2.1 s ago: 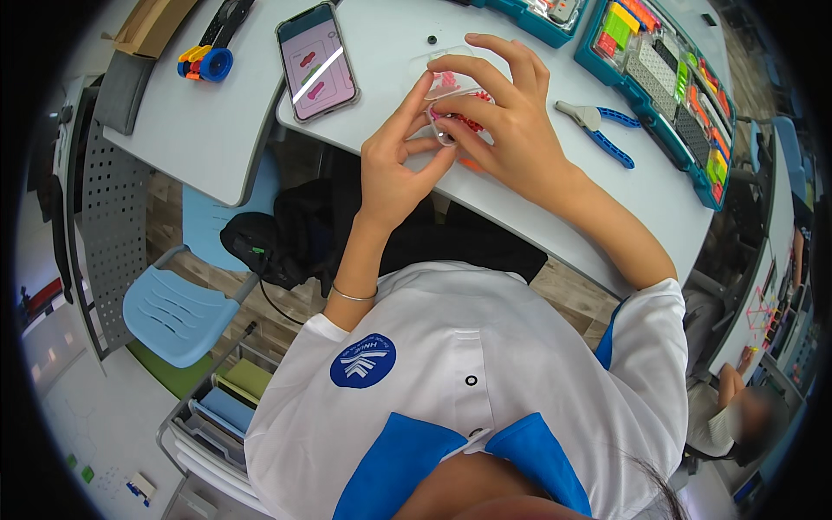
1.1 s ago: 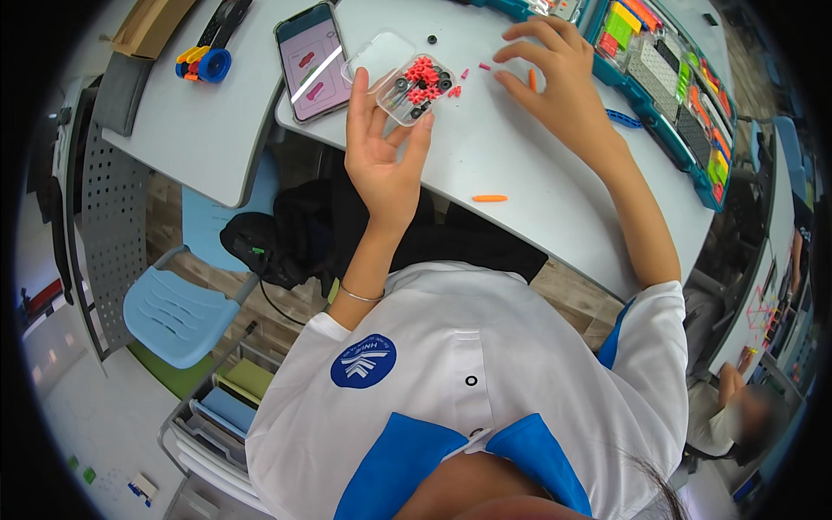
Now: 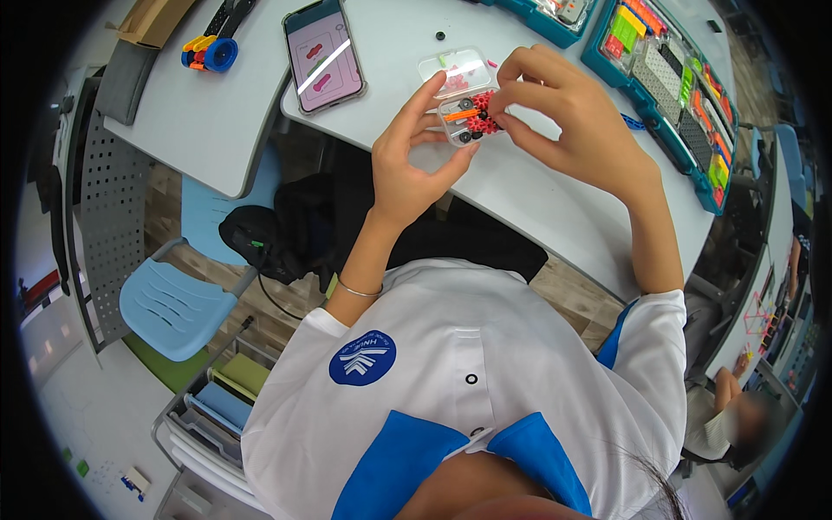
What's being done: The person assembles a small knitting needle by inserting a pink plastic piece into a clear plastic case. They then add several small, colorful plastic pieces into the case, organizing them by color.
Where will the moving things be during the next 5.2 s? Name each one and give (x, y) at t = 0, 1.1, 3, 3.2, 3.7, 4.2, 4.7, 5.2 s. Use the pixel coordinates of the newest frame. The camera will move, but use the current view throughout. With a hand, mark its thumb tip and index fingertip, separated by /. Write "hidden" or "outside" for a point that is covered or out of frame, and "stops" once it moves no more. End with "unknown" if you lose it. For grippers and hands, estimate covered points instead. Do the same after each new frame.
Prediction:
clear case with red gears and metal shafts: (471, 117) (479, 126) (439, 103) (422, 90) (422, 88) (424, 88) (425, 92) (441, 100)
orange plastic rod: (462, 116) (469, 118) (419, 100) (402, 92) (401, 90) (401, 90) (403, 97) (421, 102)
small pink pin: hidden hidden (525, 81) (501, 72) stops
dark gray ring spacer: hidden hidden (556, 199) (556, 199) (518, 160) (475, 121) hidden hidden
left hand: (472, 146)/(439, 74) (476, 157)/(455, 77) (442, 134)/(409, 66) (431, 115)/(378, 64) (434, 113)/(374, 61) (430, 114)/(377, 62) (439, 121)/(370, 69) (450, 129)/(395, 68)
right hand: (506, 119)/(505, 112) (513, 144)/(504, 129) (525, 102)/(524, 89) (503, 79)/(504, 68) (550, 179)/(550, 152) (480, 128)/(475, 113) (453, 115)/(454, 96) (461, 130)/(468, 104)

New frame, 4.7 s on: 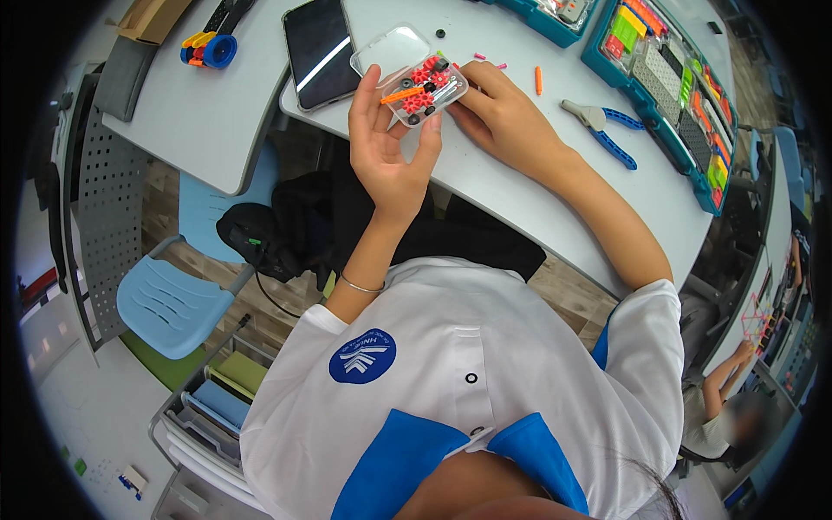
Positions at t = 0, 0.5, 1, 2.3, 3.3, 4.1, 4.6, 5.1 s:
clear case with red gears and metal shafts: (424, 90) (440, 98) (460, 108) (379, 112) (433, 138) (407, 128) (353, 119) (389, 139)
orange plastic rod: (402, 95) (420, 99) (440, 103) (363, 116) (416, 134) (395, 129) (343, 124) (385, 133)
left hand: (438, 119)/(369, 66) (449, 127)/(394, 66) (461, 136)/(415, 68) (357, 117)/(360, 92) (407, 137)/(415, 116) (369, 125)/(387, 105) (323, 126)/(335, 103) (369, 128)/(384, 108)
right hand: (452, 113)/(453, 94) (460, 128)/(467, 102) (470, 134)/(464, 82) (508, 96)/(505, 68) (467, 132)/(464, 116) (441, 135)/(440, 121) (400, 130)/(392, 109) (401, 138)/(392, 122)

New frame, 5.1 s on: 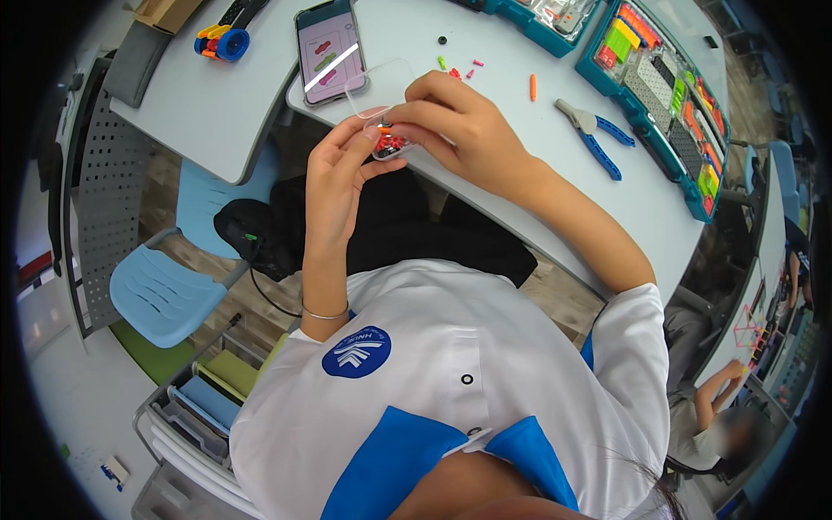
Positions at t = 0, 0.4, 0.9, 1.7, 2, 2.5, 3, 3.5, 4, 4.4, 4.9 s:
clear case with red gears and metal shafts: (389, 138) (404, 128) (443, 141) (444, 138) (442, 140) (456, 146) (471, 120) (480, 94) (478, 98) (460, 130) (450, 137)
orange plastic rod: (385, 131) (397, 129) (434, 140) (435, 136) (436, 136) hidden hidden hidden hidden hidden hidden
orange plastic rod: (533, 87) (533, 82) (452, 122) (449, 135) (443, 129) (460, 139) hidden hidden hidden (464, 115) (444, 132)
left hand: (370, 126)/(386, 108) (376, 126)/(390, 109) (418, 133)/(433, 118) (415, 128)/(434, 115) (417, 128)/(436, 115) (427, 131)/(444, 119) (387, 98)/(418, 90) (292, 78)/(306, 64) (305, 79)/(309, 58) (458, 168)/(451, 98) (452, 163)/(451, 107)
right hand: (400, 135)/(392, 119) (530, 79)/(528, 60) (463, 128)/(452, 114) (459, 163)/(446, 119) (458, 163)/(447, 119) (463, 175)/(481, 81) (478, 151)/(479, 110) (486, 123)/(487, 84) (486, 126)/(485, 88) (470, 157)/(466, 119) (468, 156)/(461, 120)

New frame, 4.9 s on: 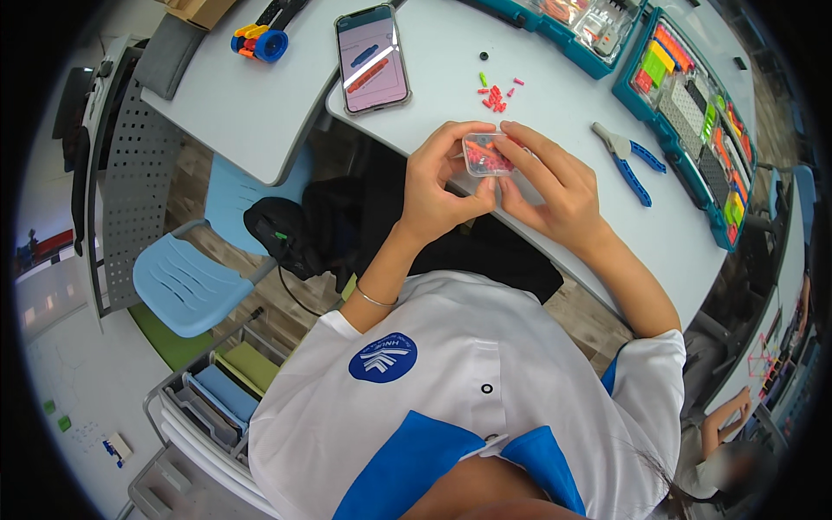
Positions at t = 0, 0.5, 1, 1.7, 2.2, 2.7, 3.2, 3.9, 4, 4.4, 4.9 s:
clear case with red gears and metal shafts: (489, 155) (489, 158) (508, 156) (496, 156) (499, 155) (475, 151) (486, 158) (499, 153) (499, 153) (502, 151) (507, 151)
orange plastic rod: hidden hidden (501, 152) (501, 149) (503, 149) hidden hidden (564, 92) (558, 94) (552, 93) (550, 97)
orange plastic rod: (484, 151) (505, 150) (526, 149) (542, 87) (543, 100) stops
left hand: (489, 180)/(490, 125) (492, 183)/(491, 119) (499, 187)/(489, 102) (489, 182)/(474, 103) (489, 182)/(475, 102) (481, 176)/(468, 100) (484, 180)/(472, 103) (486, 179)/(474, 100) (487, 179)/(474, 101) (494, 180)/(480, 100) (497, 181)/(483, 100)
right hand: (505, 175)/(501, 140) (510, 157)/(511, 128) (553, 119)/(553, 88) (553, 105)/(557, 98) (536, 130)/(543, 118) (494, 164)/(505, 158) (500, 173)/(507, 163) (559, 105)/(564, 102) stops

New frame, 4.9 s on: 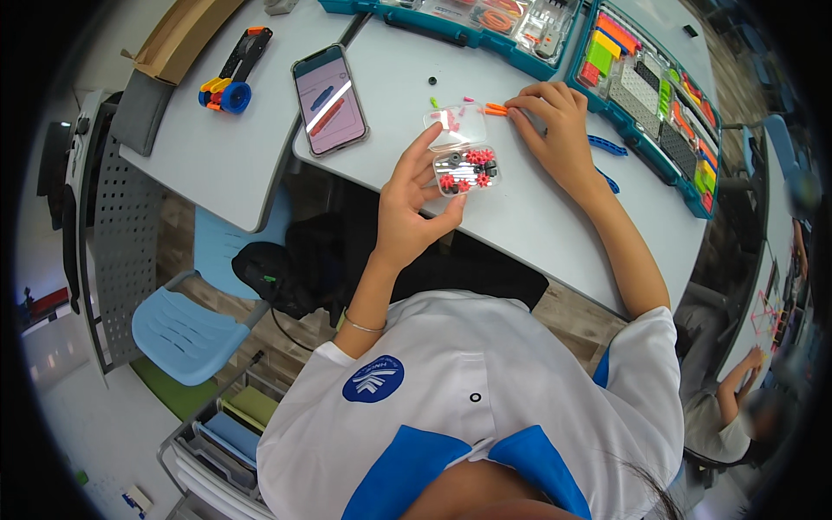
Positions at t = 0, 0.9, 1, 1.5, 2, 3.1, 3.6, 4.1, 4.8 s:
clear case with red gears and metal shafts: (467, 169) (468, 170) (470, 172) (469, 173) (464, 168) outside hidden hidden hidden
clear case with red and blue connectors: outside outside outside outside outside outside outside outside (474, 153)
left hand: (462, 199)/(436, 124) (463, 201)/(440, 123) (466, 201)/(444, 123) (464, 202)/(426, 116) (461, 197)/(411, 113) (427, 10)/outside outside outside (481, 176)/(478, 133)
right hand: (514, 114)/(514, 107) (510, 116)/(509, 105) (508, 119)/(508, 107) (493, 155)/(493, 97) (475, 196)/(469, 146) (491, 136)/(491, 99) (486, 138)/(483, 111) (494, 134)/(490, 103) (481, 179)/(474, 120)

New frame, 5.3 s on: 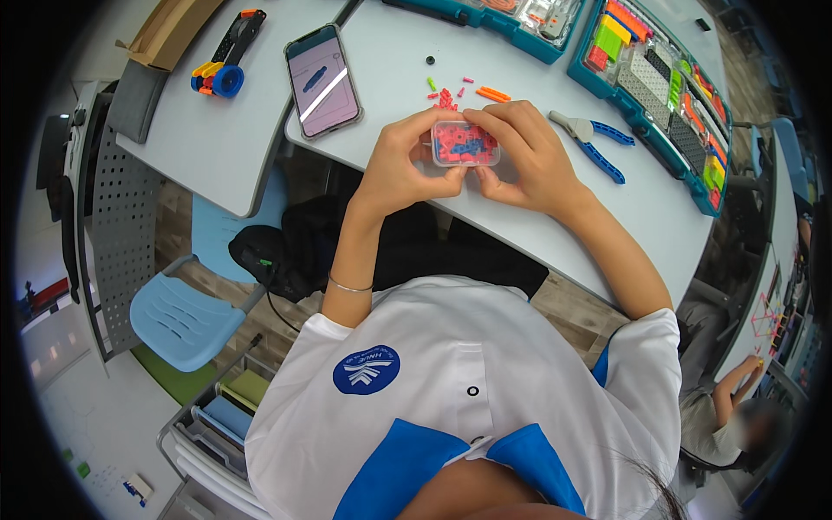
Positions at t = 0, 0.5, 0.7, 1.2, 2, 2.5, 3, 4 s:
small blue pin: hidden hidden hidden hidden hidden (488, 128) (506, 143) hidden
left hand: (460, 170)/(465, 122) (462, 173)/(470, 129) (470, 177)/(476, 132) (465, 180)/(483, 124) (467, 180)/(482, 125) (471, 180)/(484, 124) (466, 163)/(474, 101) (467, 136)/(483, 110)
right hand: (482, 168)/(468, 112) (478, 167)/(476, 122) (482, 148)/(483, 115) (473, 160)/(472, 135) (466, 172)/(468, 159) (494, 138)/(494, 129) (514, 153)/(511, 136) (521, 161)/(508, 138)

